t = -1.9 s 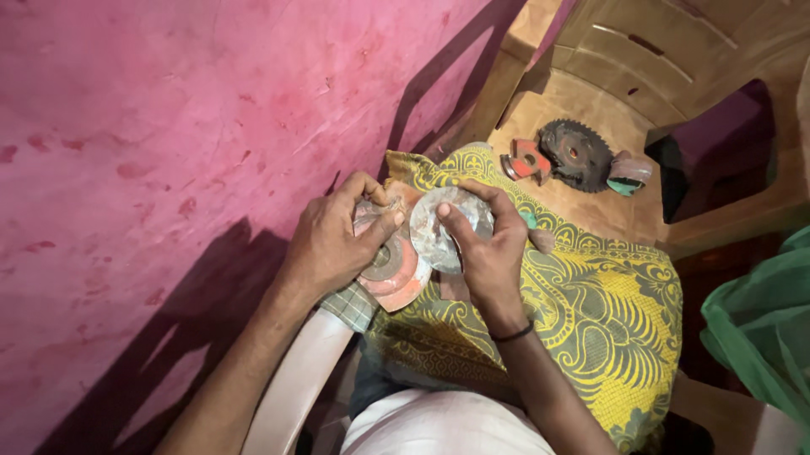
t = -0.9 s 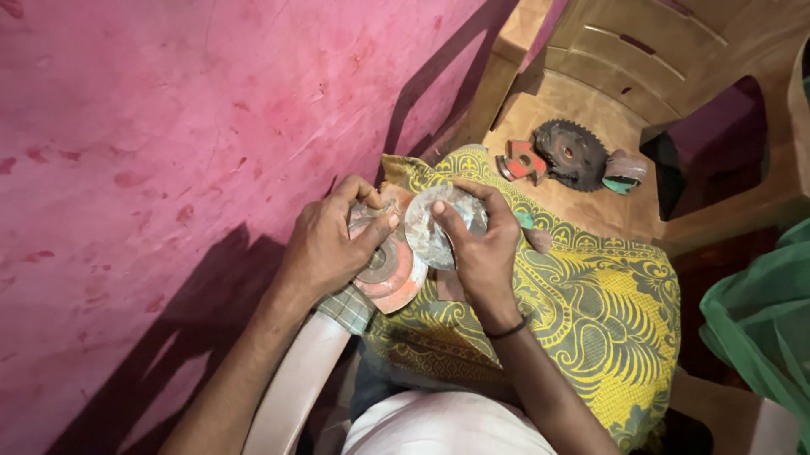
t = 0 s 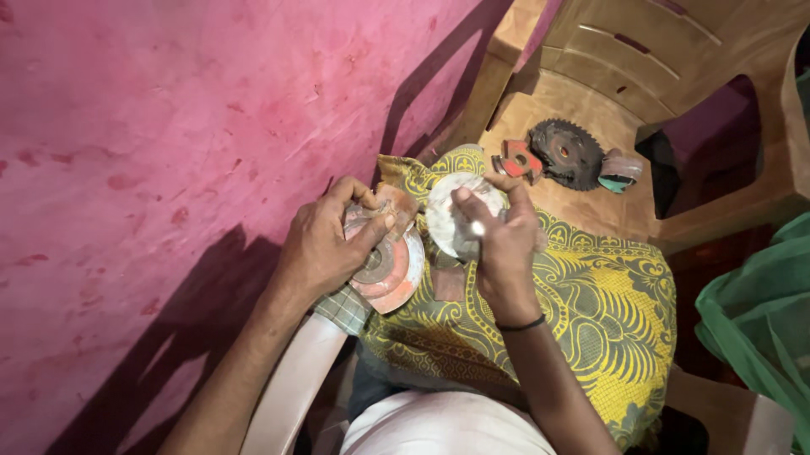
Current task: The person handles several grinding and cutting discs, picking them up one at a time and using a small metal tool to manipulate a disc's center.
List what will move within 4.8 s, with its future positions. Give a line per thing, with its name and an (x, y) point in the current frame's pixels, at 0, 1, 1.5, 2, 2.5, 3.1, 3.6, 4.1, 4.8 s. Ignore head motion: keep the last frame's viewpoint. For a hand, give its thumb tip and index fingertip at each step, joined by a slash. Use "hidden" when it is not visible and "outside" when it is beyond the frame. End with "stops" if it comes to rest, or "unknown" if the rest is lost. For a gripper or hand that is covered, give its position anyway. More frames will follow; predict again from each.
silver metal cutting disc: (466, 216) (445, 227) (443, 224) (446, 224) (442, 226) (445, 228) (444, 224) (448, 230) (444, 231)
right hand: (463, 195)/(482, 177) (435, 199)/(448, 183) stops

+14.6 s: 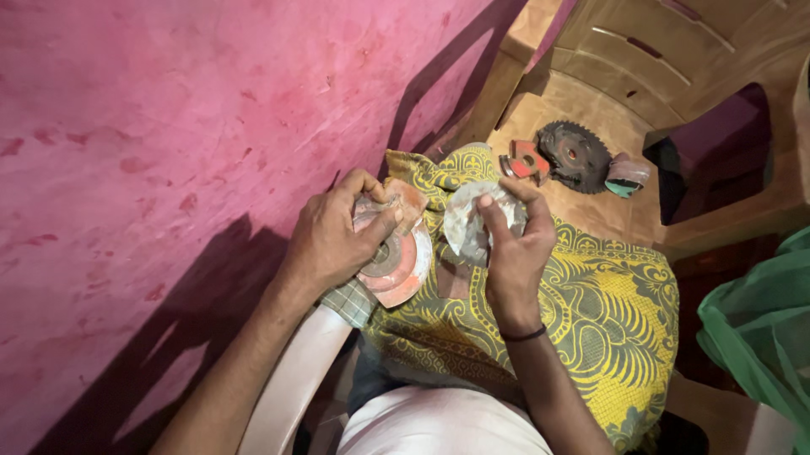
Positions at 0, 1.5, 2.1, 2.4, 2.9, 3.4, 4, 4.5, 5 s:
silver metal cutting disc: (485, 224) (450, 249) (451, 242) (452, 238) (445, 233) stops
right hand: (485, 199)/(500, 184) (438, 227)/(455, 205) (439, 217)/(456, 197) (440, 214)/(456, 197) (436, 212)/(451, 192) stops

